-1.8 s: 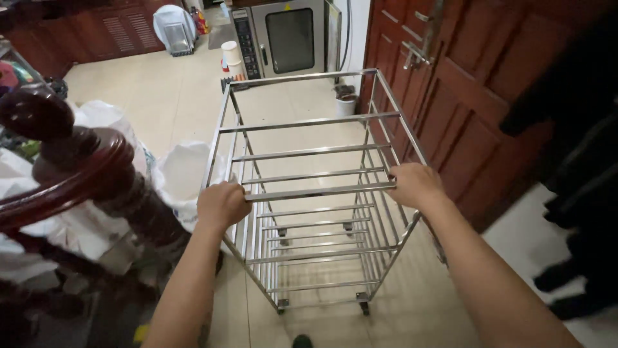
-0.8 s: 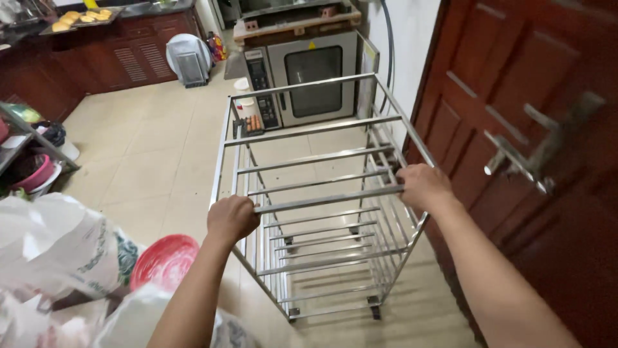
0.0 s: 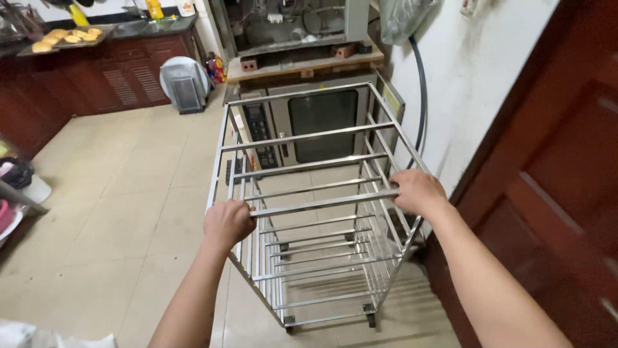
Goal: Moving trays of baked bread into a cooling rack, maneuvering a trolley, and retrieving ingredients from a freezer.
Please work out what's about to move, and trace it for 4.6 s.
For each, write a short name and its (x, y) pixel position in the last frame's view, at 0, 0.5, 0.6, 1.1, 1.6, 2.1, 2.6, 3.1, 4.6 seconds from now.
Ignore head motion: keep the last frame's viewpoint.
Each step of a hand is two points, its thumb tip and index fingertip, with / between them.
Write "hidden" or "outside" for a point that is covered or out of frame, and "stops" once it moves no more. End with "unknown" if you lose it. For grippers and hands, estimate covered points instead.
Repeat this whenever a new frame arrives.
steel wheeled rack trolley: (315, 205) (317, 131) (318, 121) (314, 92) (309, 84) (324, 80) hidden hidden hidden
left hand: (249, 212)/(241, 219) (263, 140)/(258, 143) (265, 130)/(260, 135) (265, 102)/(261, 108) (260, 103)/(256, 102) (271, 132)/(258, 105) outside unknown
right hand: (397, 196)/(392, 186) (378, 126)/(374, 122) (374, 118)/(370, 114) (362, 92)/(358, 91) (350, 87)/(350, 86) (311, 83)/(308, 69) (187, 213)/(182, 213) outside unknown

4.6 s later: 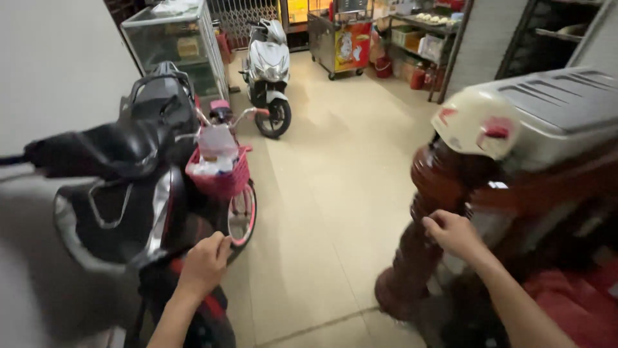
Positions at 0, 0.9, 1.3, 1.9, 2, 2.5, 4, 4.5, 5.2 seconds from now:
left hand: (227, 245)/(220, 251) (303, 74)/(299, 80) (285, 76)/(287, 75) (302, 51)/(302, 52) (309, 45)/(309, 46) (305, 35)/(304, 39) (273, 7)/(273, 10) outside/(275, 1) outside
right hand: (428, 224)/(429, 227) (409, 80)/(408, 87) (393, 48)/(394, 53) (388, 30)/(388, 36) (388, 29)/(389, 36) (361, 18)/(363, 20) (312, 9)/(312, 11) (303, 3)/(302, 5) outside

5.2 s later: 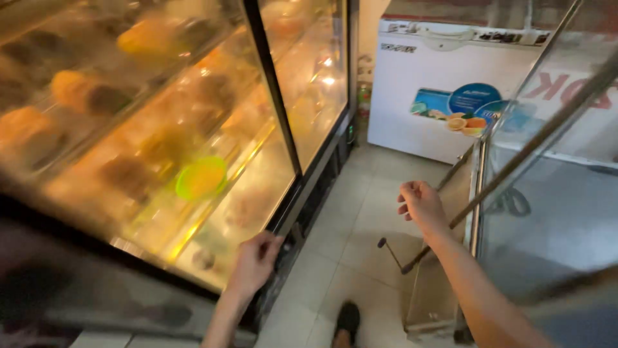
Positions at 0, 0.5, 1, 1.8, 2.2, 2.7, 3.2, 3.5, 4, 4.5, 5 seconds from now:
cardboard-covered chest freezer lid: (430, 12) (430, 12) (430, 12) (446, 5) outside outside outside stops
red sausage packet: hidden hidden hidden hidden hidden (399, 56) (399, 56) (399, 56) (399, 50) (401, 49) (416, 21)
left hand: (278, 242)/(278, 249) (348, 99)/(346, 106) (396, 39)/(395, 47) (430, 41)/(433, 51) outside outside (400, 58)/(396, 64) (402, 57)/(398, 62) (406, 49)/(399, 49) (404, 50)/(403, 50) (413, 23)/(414, 18)
right hand: (405, 186)/(403, 190) (436, 93)/(430, 102) (480, 47)/(475, 54) outside outside outside (468, 9)/(465, 17) (471, 14)/(467, 21) (465, 22)/(460, 28) (463, 22)/(457, 29) (442, 21)/(432, 35)

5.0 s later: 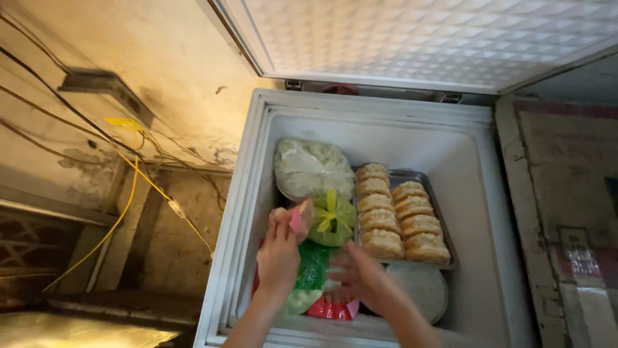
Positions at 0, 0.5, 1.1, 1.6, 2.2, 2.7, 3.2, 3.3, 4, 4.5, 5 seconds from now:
cardboard-covered chest freezer lid: (401, 41) (401, 41) outside (516, 125) (389, 294) outside hidden hidden hidden hidden hidden
red sausage packet: (297, 220) (398, 252) outside outside outside outside hidden hidden hidden hidden hidden
left hand: (291, 241)/(290, 223) (393, 347)/(405, 301) unknown
right hand: (355, 243)/(338, 252) (447, 240)/(407, 229) outside outside outside unknown

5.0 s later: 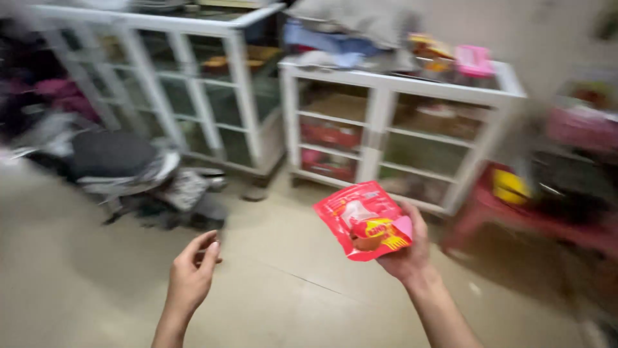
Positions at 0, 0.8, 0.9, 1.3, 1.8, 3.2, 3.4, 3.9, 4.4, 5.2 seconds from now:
red sausage packet: (364, 221) (81, 140) (57, 135) outside outside outside outside outside outside outside
left hand: (215, 247)/(216, 236) outside outside outside outside outside outside outside outside outside
right hand: (400, 202)/(376, 201) (102, 122)/(90, 132) (78, 118)/(70, 128) outside outside outside outside outside outside outside

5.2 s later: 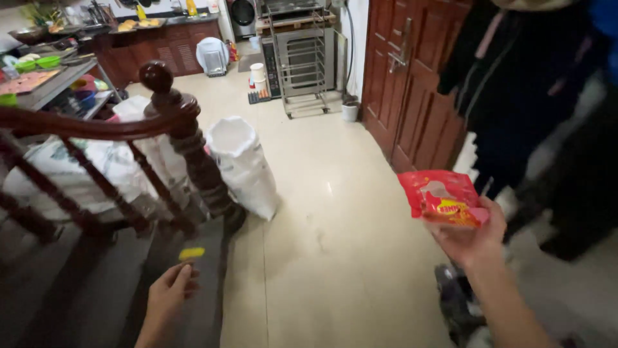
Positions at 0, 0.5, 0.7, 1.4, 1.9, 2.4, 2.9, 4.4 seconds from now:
red sausage packet: (443, 198) (392, 103) (362, 72) (304, 31) (251, 23) (218, 19) (175, 16) (63, 37)
left hand: (186, 270)/(195, 273) (251, 123)/(253, 124) (238, 109)/(240, 111) (225, 61)/(227, 63) (195, 57)/(195, 60) (168, 47)/(168, 50) (143, 48)/(143, 52) (58, 73)/(58, 75)
right hand: (481, 202)/(456, 191) (410, 95)/(400, 95) (375, 67)/(367, 69) (312, 25)/(307, 27) (257, 17)/(252, 20) (222, 13)/(218, 16) (179, 11)/(175, 14) (62, 30)/(59, 33)

